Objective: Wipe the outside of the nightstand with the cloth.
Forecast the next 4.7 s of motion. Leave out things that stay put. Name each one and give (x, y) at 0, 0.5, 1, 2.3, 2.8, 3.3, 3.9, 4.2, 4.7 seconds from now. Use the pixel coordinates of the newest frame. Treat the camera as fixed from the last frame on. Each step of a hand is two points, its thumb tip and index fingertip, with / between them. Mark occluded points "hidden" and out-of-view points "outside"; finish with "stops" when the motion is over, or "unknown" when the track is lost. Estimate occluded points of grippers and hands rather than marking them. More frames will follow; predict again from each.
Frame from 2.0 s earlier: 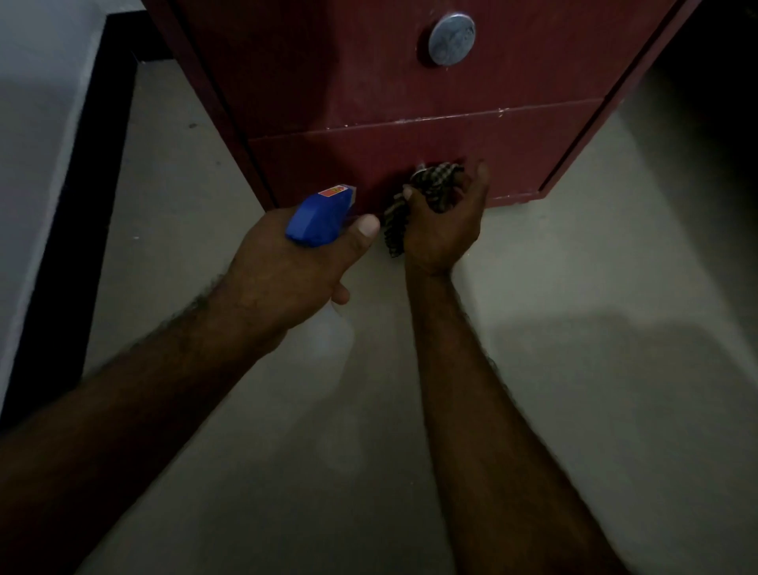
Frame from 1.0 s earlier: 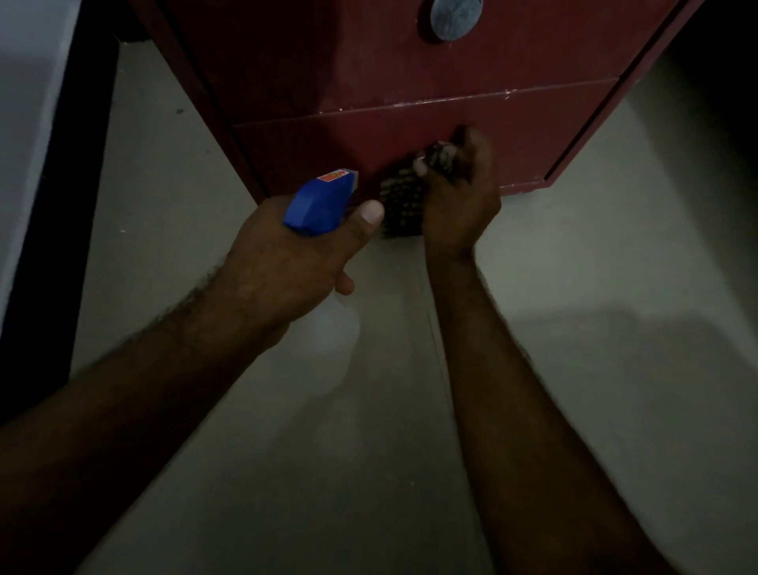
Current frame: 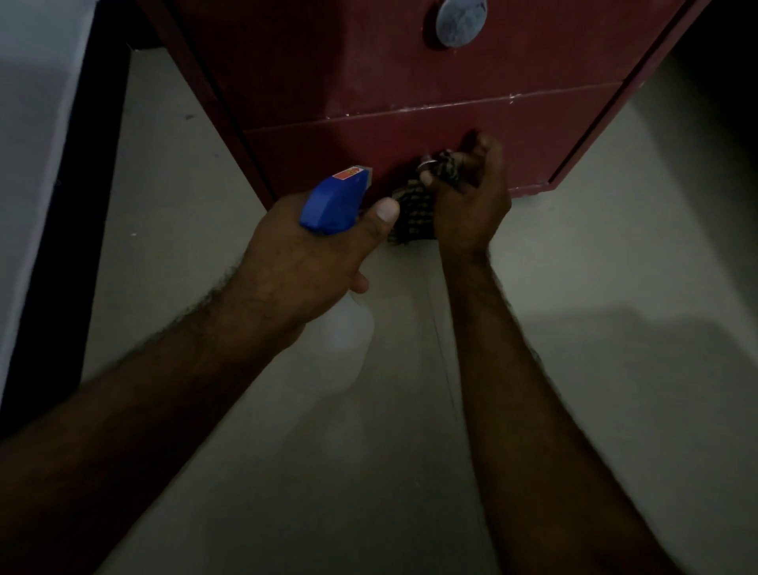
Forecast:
translucent spray bottle with blue nozzle: (332, 212) (331, 212) (324, 210) (317, 219) (308, 220) (309, 219) (315, 188) (330, 143) (322, 156)
black and beige checkered cloth: (423, 198) (429, 191) (429, 189) (415, 195) (414, 187) (419, 198) (448, 206) (472, 182) (461, 47)
left hand: (393, 190)/(365, 201) (396, 188)/(368, 197) (387, 190)/(361, 210) (387, 195)/(360, 198) (377, 195)/(351, 197) (379, 197)/(349, 213) (395, 165)/(358, 207) (431, 102)/(397, 125) (405, 125)/(364, 176)
right hand: (426, 176)/(468, 145) (438, 182)/(445, 153) (444, 171)/(492, 149) (415, 175)/(470, 166) (399, 169)/(470, 158) (415, 181)/(470, 148) (472, 175)/(530, 170) (498, 146)/(560, 135) (453, 49)/outside

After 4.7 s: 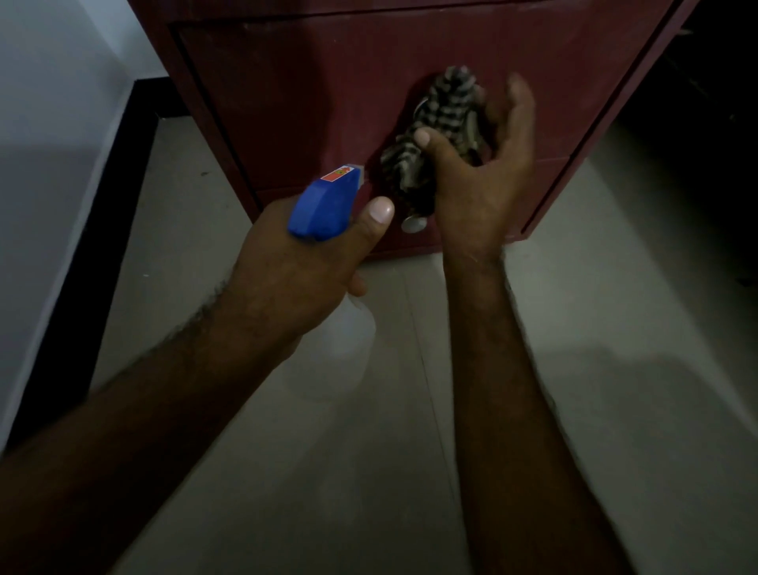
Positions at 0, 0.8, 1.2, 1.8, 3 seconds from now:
translucent spray bottle with blue nozzle: (321, 217) (320, 223) (319, 226) (315, 225) (307, 225)
black and beige checkered cloth: (432, 133) (419, 141) (418, 144) (422, 151) (418, 127)
left hand: (383, 196)/(354, 231) (380, 201)/(356, 233) (381, 205)/(356, 236) (374, 204)/(350, 233) (363, 203)/(343, 232)
right hand: (425, 135)/(506, 101) (420, 109)/(485, 71) (416, 116)/(493, 78) (422, 129)/(480, 70) (400, 116)/(488, 73)

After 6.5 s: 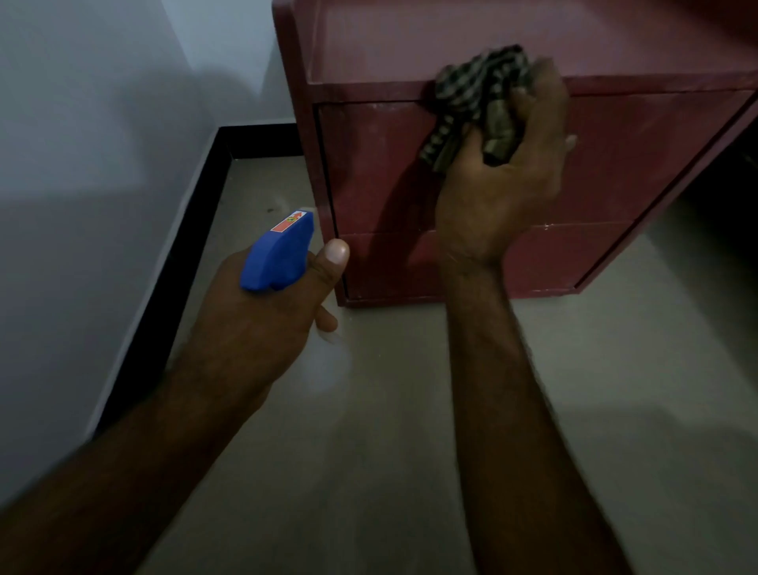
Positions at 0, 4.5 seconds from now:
translucent spray bottle with blue nozzle: (275, 263) (503, 258)
black and beige checkered cloth: (476, 104) (622, 214)
left hand: (338, 241)/(320, 252) (572, 248)/(568, 281)
right hand: (473, 142)/(531, 89) (633, 213)/(692, 223)

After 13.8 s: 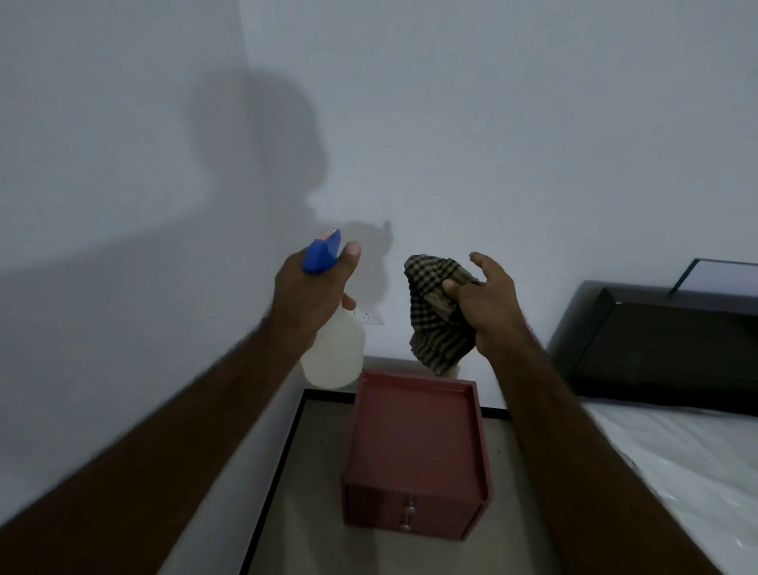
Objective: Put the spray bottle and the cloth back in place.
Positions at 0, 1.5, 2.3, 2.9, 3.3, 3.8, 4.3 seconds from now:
translucent spray bottle with blue nozzle: (321, 260) outside hidden outside outside outside outside
black and beige checkered cloth: (438, 311) outside hidden outside outside outside outside
left hand: (355, 239)/(347, 257) outside unknown
right hand: (442, 282)/(466, 252) outside unknown

